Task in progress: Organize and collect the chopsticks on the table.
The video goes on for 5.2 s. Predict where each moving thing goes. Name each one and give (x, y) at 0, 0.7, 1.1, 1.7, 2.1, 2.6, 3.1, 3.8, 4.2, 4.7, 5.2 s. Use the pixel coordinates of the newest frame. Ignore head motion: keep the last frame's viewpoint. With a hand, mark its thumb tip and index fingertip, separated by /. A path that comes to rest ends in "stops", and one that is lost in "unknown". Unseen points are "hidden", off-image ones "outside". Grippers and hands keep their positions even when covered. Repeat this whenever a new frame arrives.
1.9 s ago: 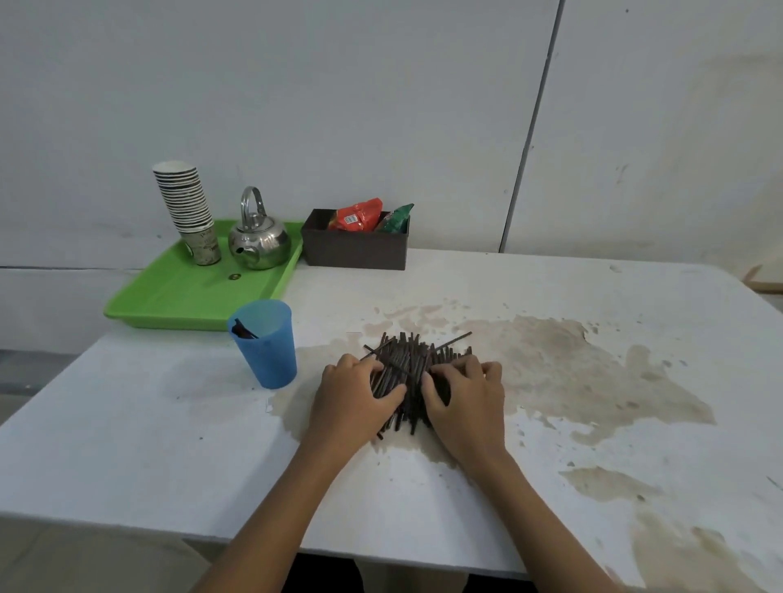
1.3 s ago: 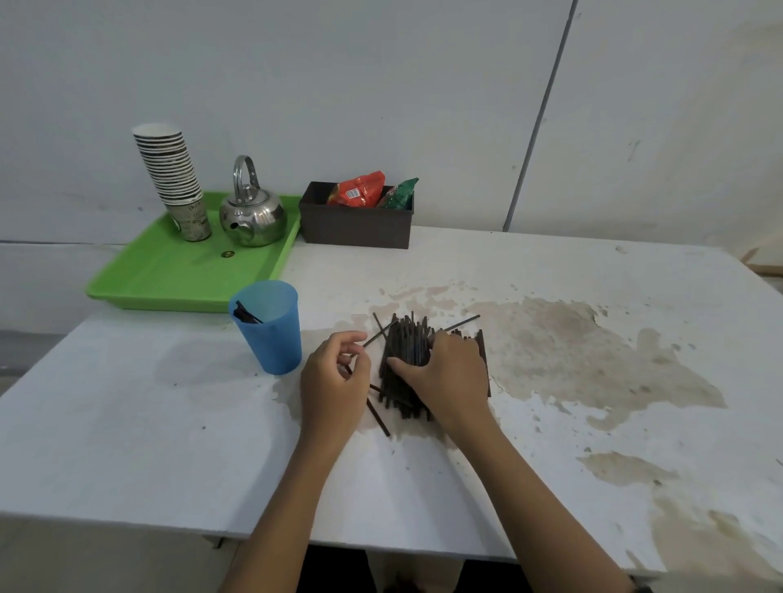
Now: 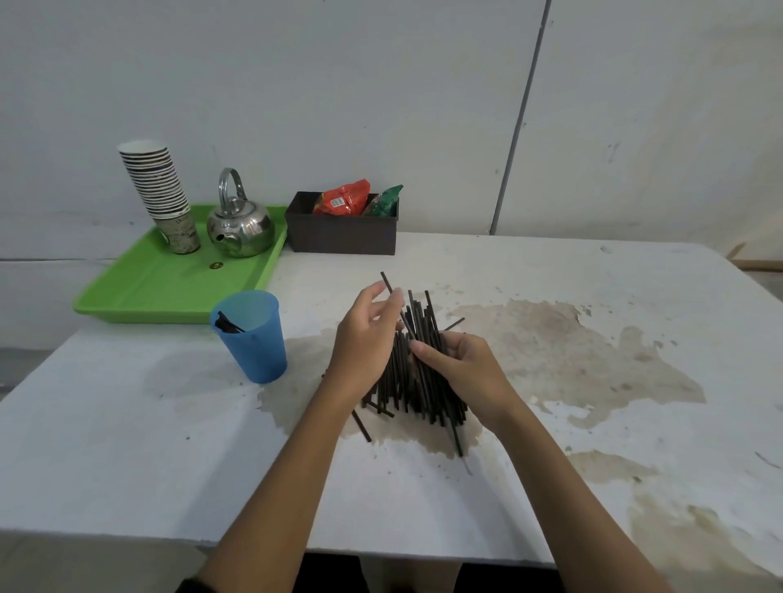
bundle of black chopsticks: (422, 355) (436, 354) (438, 352) (452, 341) (475, 334) (474, 335) (473, 348) (501, 368) (489, 361) (488, 343) (466, 346)
left hand: (398, 290)/(390, 282) (422, 314)/(426, 292) (419, 323)/(428, 308) (418, 317)/(418, 307) (494, 401)/(472, 390) (471, 372)/(452, 363) (442, 345)/(452, 348) (477, 375)/(475, 358) (415, 342)/(442, 338) (403, 337)/(440, 330) (438, 269)/(473, 249)
right hand: (415, 340)/(408, 349) (428, 342)/(418, 340) (428, 339)/(418, 338) (441, 320)/(430, 332) (468, 310)/(458, 323) (465, 313)/(461, 323) (472, 323)/(461, 318) (510, 322)/(507, 341) (489, 312)/(482, 335) (461, 312)/(479, 352) (436, 340)/(461, 359)

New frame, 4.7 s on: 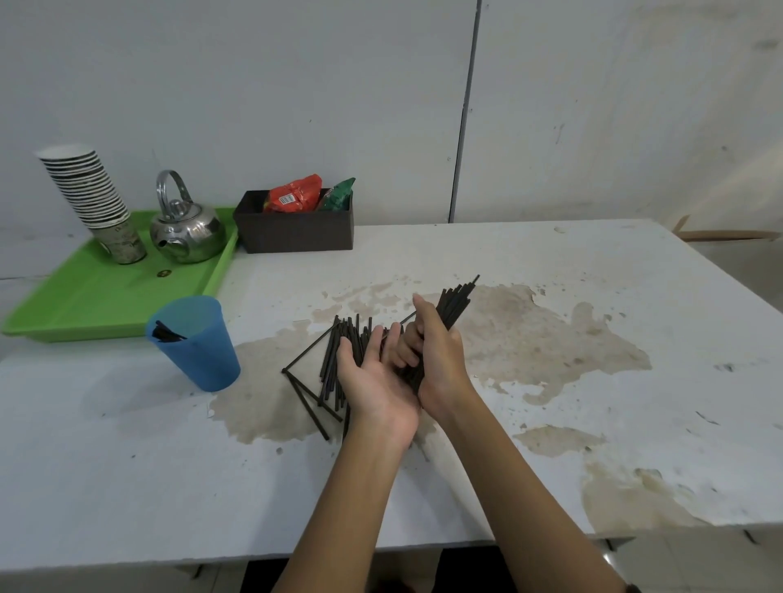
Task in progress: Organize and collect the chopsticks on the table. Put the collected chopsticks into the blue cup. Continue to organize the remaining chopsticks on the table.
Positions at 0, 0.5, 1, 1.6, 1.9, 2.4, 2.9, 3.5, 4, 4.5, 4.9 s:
bundle of black chopsticks: (437, 330) (414, 335) (401, 340) (296, 287) (229, 251) (191, 298) (197, 322) stops
left hand: (353, 331)/(393, 321) (375, 259)/(411, 236) (391, 282)/(422, 278) (190, 317)/(162, 273) (203, 342)/(141, 320) (236, 341)/(190, 316) (233, 343)/(182, 316) (204, 384)/(152, 389) (346, 386)/(322, 368) (339, 361)/(342, 348) (325, 361)/(324, 351)
right hand: (409, 301)/(428, 340) (386, 332)/(411, 348) (378, 325)/(398, 343) (282, 250)/(284, 283) (218, 211)/(213, 259) (165, 269)/(156, 289) (156, 316)/(229, 275) (271, 322)/(270, 302) (398, 344)/(414, 351) (359, 352)/(409, 358) (392, 349)/(415, 357)

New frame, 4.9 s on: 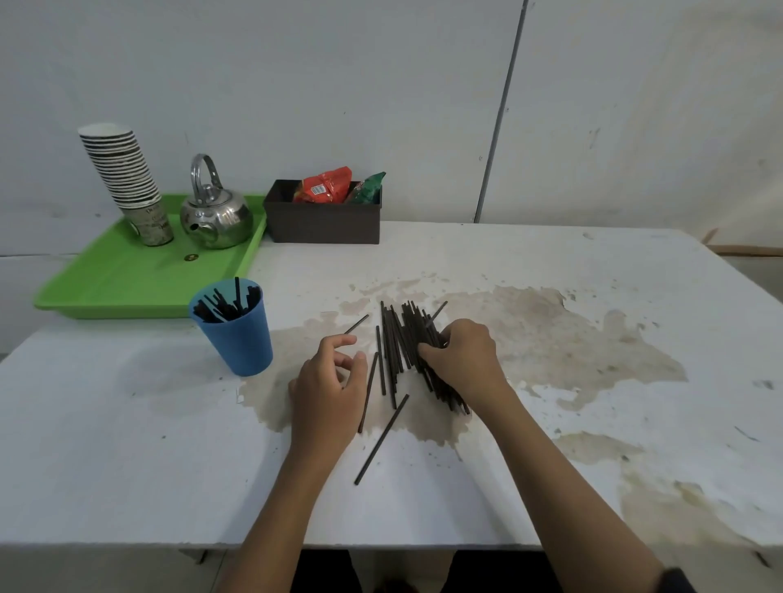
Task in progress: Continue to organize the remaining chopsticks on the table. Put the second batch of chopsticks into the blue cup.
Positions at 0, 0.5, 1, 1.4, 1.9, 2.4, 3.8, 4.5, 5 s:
bundle of black chopsticks: (432, 355) (446, 355) (416, 343) (399, 315) (313, 310) (302, 330) (333, 331) (255, 234) (250, 238)
left hand: (358, 353)/(357, 343) (360, 355)/(358, 342) (417, 296)/(414, 318) (397, 263)/(399, 250) (321, 273)/(334, 273) (297, 225)/(326, 214) (242, 233)/(274, 212) (269, 336)/(220, 300) (269, 335)/(217, 301)
right hand: (423, 345)/(447, 354) (432, 339)/(451, 364) (407, 327)/(395, 343) (387, 302)/(378, 319) (317, 312)/(303, 299) (306, 335)/(300, 339) (317, 298)/(295, 310) (244, 185)/(213, 213) (240, 200)/(204, 228)

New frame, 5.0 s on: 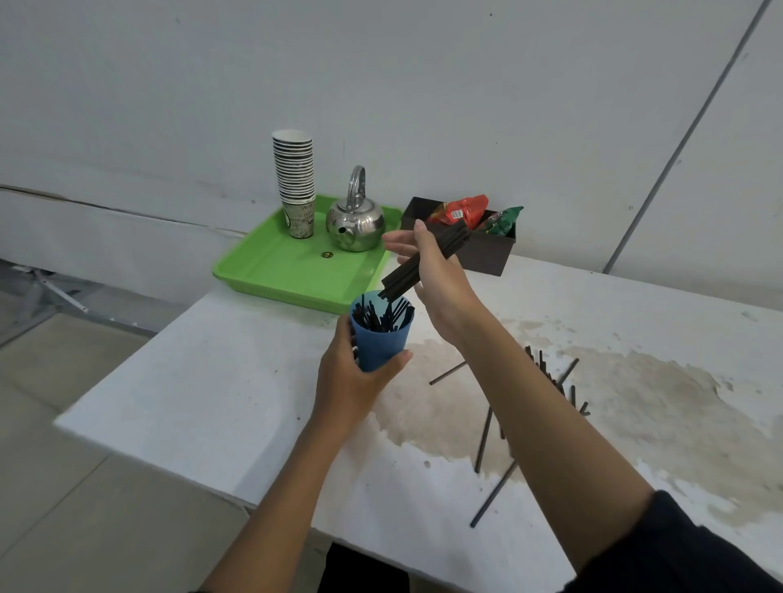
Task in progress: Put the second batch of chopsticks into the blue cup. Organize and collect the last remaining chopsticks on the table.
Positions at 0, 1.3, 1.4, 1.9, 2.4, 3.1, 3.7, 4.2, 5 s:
bundle of black chopsticks: (425, 260) (391, 312) stops
left hand: (412, 352)/(370, 308) (410, 352)/(369, 313) (410, 352)/(369, 313) (413, 354)/(369, 310) (412, 354)/(369, 309) (392, 406)/(337, 368) (537, 447)/(490, 372) (532, 371)/(485, 337) (537, 394)/(501, 377)
right hand: (418, 223)/(382, 243) (367, 293)/(414, 248) (370, 293)/(410, 252) (439, 251)/(404, 267) (397, 291)/(384, 293) (459, 340)/(447, 326) (578, 388)/(576, 376) (582, 381)/(571, 368) (563, 387)/(567, 374)

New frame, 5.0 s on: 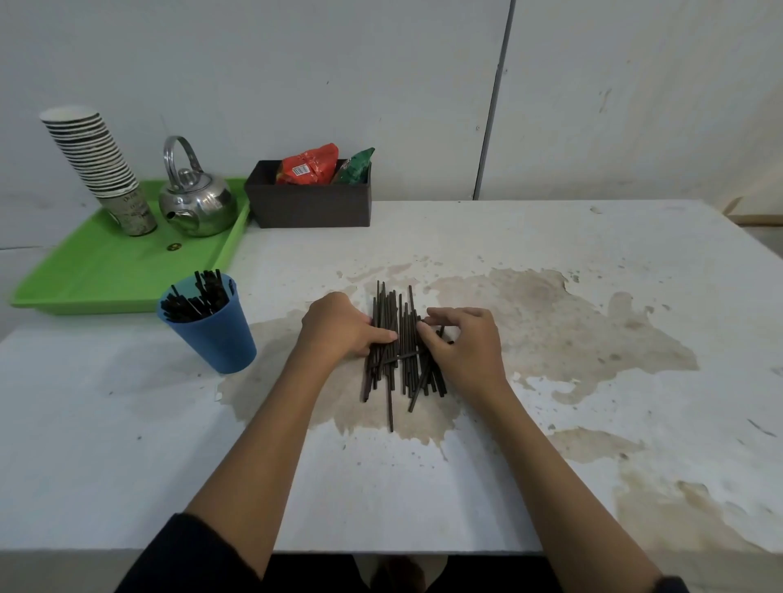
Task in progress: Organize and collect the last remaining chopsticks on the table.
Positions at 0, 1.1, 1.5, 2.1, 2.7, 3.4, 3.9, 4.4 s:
bundle of black chopsticks: (382, 340) (368, 349) (358, 341) (334, 308) (310, 270) (296, 271) (292, 312) (304, 317)
small pile of black chopsticks: (421, 355) (422, 354) (421, 354) (420, 353) (402, 352) stops
left hand: (399, 335)/(368, 329) (386, 338)/(354, 328) (376, 328)/(349, 335) (343, 299)/(353, 287) (323, 259)/(321, 251) (314, 267)/(307, 255) (319, 293)/(327, 283) (335, 316)/(338, 319)
right hand: (420, 322)/(426, 309) (407, 341)/(425, 308) (408, 339)/(424, 311) (408, 339)/(424, 312) (408, 326)/(420, 310) (328, 347)/(331, 340) (378, 315)/(341, 275) (338, 249)/(312, 237)

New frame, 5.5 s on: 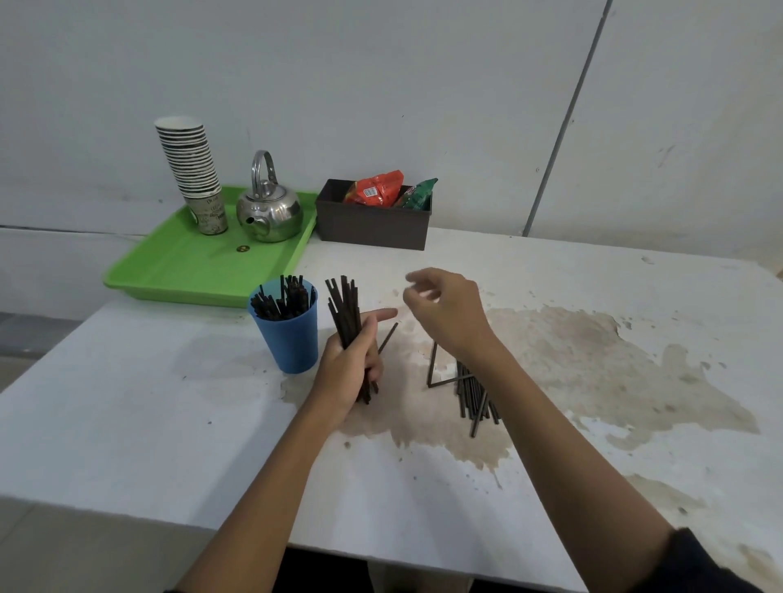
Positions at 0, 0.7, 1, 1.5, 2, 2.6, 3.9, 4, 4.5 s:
bundle of black chopsticks: (352, 339) (337, 351) (331, 353) (206, 246) (206, 228) (216, 231) (273, 278) (274, 279) (274, 288)
single black chopstick: (387, 340) (387, 336) (384, 336) (316, 246) (281, 265) (283, 294) hidden hidden hidden
left hand: (373, 313)/(399, 311) (356, 326)/(379, 320) (351, 328)/(375, 320) (229, 209)/(262, 198) (213, 194)/(250, 190) (217, 198)/(252, 193) (289, 253)/(307, 255) (295, 260)/(306, 251) (300, 263)/(301, 277)
right hand: (410, 288)/(403, 280) (390, 341)/(398, 354) (395, 337)/(400, 356) (328, 232)/(328, 237) (290, 260)/(289, 262) (291, 283)/(290, 285) (310, 250)/(286, 224) (307, 243)/(278, 210) (278, 230)/(249, 223)

